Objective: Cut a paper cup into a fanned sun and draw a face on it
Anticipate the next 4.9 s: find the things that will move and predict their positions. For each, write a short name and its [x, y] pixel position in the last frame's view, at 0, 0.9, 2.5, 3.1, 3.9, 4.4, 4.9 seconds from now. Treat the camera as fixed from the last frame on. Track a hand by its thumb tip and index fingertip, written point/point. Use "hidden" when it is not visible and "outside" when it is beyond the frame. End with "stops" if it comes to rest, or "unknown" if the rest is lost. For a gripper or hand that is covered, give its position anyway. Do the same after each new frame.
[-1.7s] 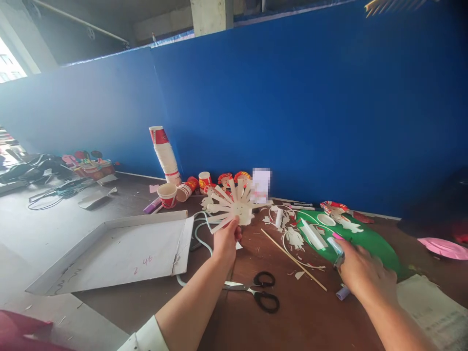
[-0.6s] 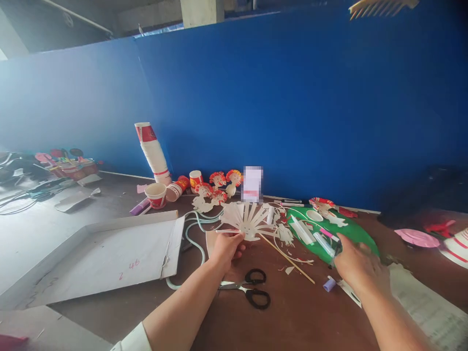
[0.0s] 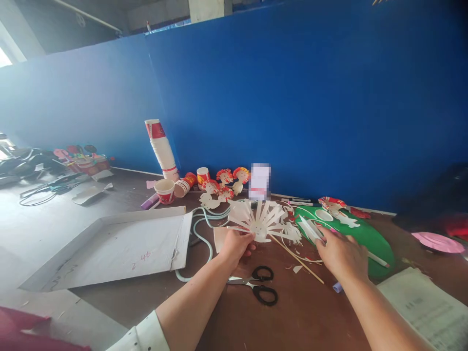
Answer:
paper cup cut into a fan: [258, 224] [268, 245] [258, 229] stops
white marker with green end: [310, 230] [330, 220] [349, 254] [303, 226] [337, 252] [336, 266] [321, 270]
squarish white paper piece: [222, 238] [222, 238] [285, 288] [279, 281] [283, 343] [281, 277] [273, 274]
small paper figure cutout: [292, 233] [292, 233] [292, 233] [293, 235] [306, 233] [309, 236] [293, 254]
black-handled scissors: [254, 284] [254, 284] [254, 284] [254, 284] outside [252, 336] [252, 336]
left hand: [258, 233]/[253, 234] [272, 263]/[267, 261] [273, 273]/[273, 273] [267, 268]/[265, 272] [276, 316]/[276, 319] [275, 263]/[276, 264] [261, 264]/[265, 264]
right hand: [320, 237]/[317, 228] [335, 234]/[335, 228] [364, 229]/[353, 230] [298, 233]/[298, 230] [313, 234]/[318, 236] [318, 238]/[318, 243] unknown

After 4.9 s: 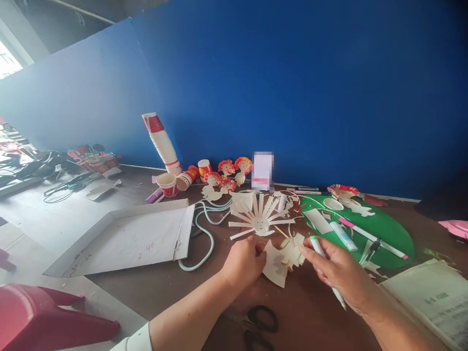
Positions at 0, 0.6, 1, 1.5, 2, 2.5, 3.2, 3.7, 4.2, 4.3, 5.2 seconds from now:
white marker with green end: [327, 262] [307, 266] [307, 262] [305, 264] [305, 263] [304, 263] [304, 262] [304, 262] [312, 256] [310, 257] [314, 274]
small paper figure cutout: [298, 245] [274, 265] [272, 264] [274, 266] [275, 265] [275, 265] [275, 266] [275, 266] [265, 260] [264, 262] [273, 262]
left hand: [262, 254]/[267, 255] [268, 248]/[270, 253] [268, 254]/[266, 260] [268, 258]/[265, 261] [269, 258]/[264, 260] [268, 256]/[263, 262] [269, 256]/[264, 261] [268, 255]/[264, 260] [263, 248]/[258, 253] [262, 249]/[256, 253] [269, 252]/[262, 257]

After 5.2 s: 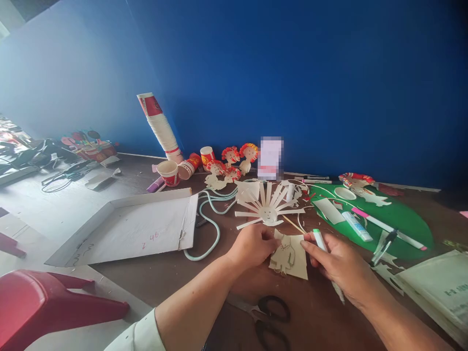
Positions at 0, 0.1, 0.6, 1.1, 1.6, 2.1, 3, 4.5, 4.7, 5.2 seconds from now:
squarish white paper piece: [290, 255] [290, 254] [288, 247] [293, 246] [293, 245] [291, 241] [290, 237] [289, 235] [289, 236] [291, 240]
small paper figure cutout: [284, 253] [286, 251] [286, 245] [289, 242] [290, 242] [288, 237] [288, 236] [287, 233] [287, 234] [289, 237]
left hand: [280, 242]/[272, 247] [281, 240]/[272, 245] [280, 234]/[275, 236] [284, 233]/[275, 219] [289, 238]/[286, 242] [290, 235]/[282, 240] [287, 235]/[282, 237] [294, 237]/[286, 234] [294, 238]/[286, 235] [296, 243]/[289, 236]
right hand: [301, 239]/[301, 239] [302, 237]/[301, 239] [300, 232]/[297, 234] [297, 236]/[298, 238] [299, 237]/[304, 245] [299, 237]/[302, 243] [295, 238]/[298, 242] [294, 237]/[293, 233] [294, 238]/[293, 235] [298, 235]/[300, 240]

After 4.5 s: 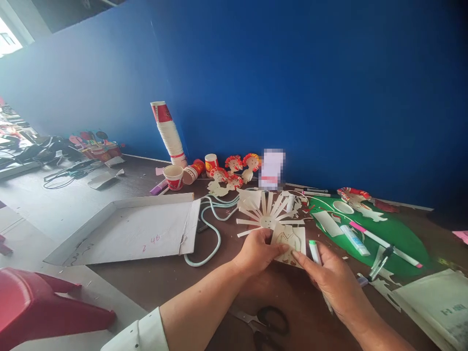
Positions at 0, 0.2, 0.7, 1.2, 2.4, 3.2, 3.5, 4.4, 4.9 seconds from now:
white marker with green end: [320, 273] [320, 272] [323, 271] [323, 271] [332, 269] [324, 247] [320, 240] stops
squarish white paper piece: [290, 245] [290, 245] [292, 250] [292, 250] [285, 248] [287, 271] [289, 275] [289, 271] [287, 270]
small paper figure cutout: [287, 243] [288, 243] [290, 247] [290, 247] [282, 245] [286, 262] stops
left hand: [295, 247]/[287, 243] [294, 248]/[287, 244] [296, 252]/[289, 246] [295, 252]/[289, 244] [291, 243]/[282, 245] [285, 262]/[284, 265] [283, 264]/[281, 264] [280, 279]/[280, 280] [281, 275]/[278, 282]
right hand: [295, 247]/[293, 243] [295, 248]/[293, 245] [299, 245]/[300, 250] [300, 245]/[300, 250] [318, 247]/[311, 233] [308, 271]/[291, 272] [305, 277]/[295, 284] [320, 267]/[301, 267] [412, 260]/[389, 256]

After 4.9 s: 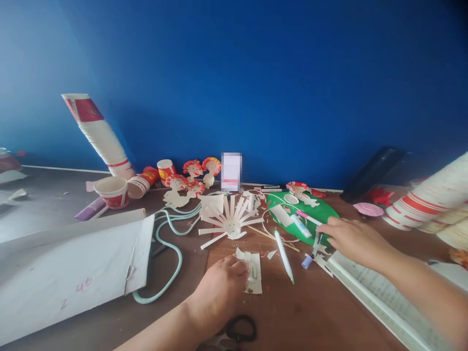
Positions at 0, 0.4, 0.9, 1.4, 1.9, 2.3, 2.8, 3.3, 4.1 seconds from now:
clear and black pen: [319, 242] [304, 240] [280, 238] [278, 249] [276, 248] [275, 249] [274, 250] stops
left hand: [246, 278]/[244, 286] [245, 284]/[243, 287] [247, 285]/[251, 278] [247, 287]/[251, 278] [245, 288]/[249, 278] [245, 289]/[249, 280] [244, 289]/[247, 282] [245, 285]/[250, 274] [246, 289]/[248, 284]

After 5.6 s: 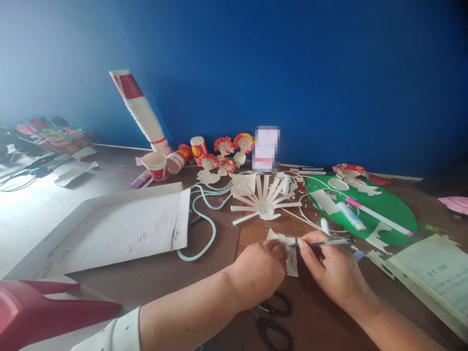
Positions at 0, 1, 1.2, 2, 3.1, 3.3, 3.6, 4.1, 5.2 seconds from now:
clear and black pen: [324, 243] [325, 248] [325, 248] [323, 250] [322, 225] [322, 225] [324, 227] [323, 230] [326, 232]
left hand: [281, 270]/[282, 263] [278, 269]/[282, 263] [279, 271]/[280, 265] [287, 274]/[282, 264] [289, 246]/[285, 238] stops
right hand: [302, 243]/[303, 245] [303, 247]/[303, 249] [304, 248]/[302, 250] [303, 249]/[303, 250] [303, 225]/[305, 224] [303, 226]/[305, 226] [305, 228]/[306, 228] stops

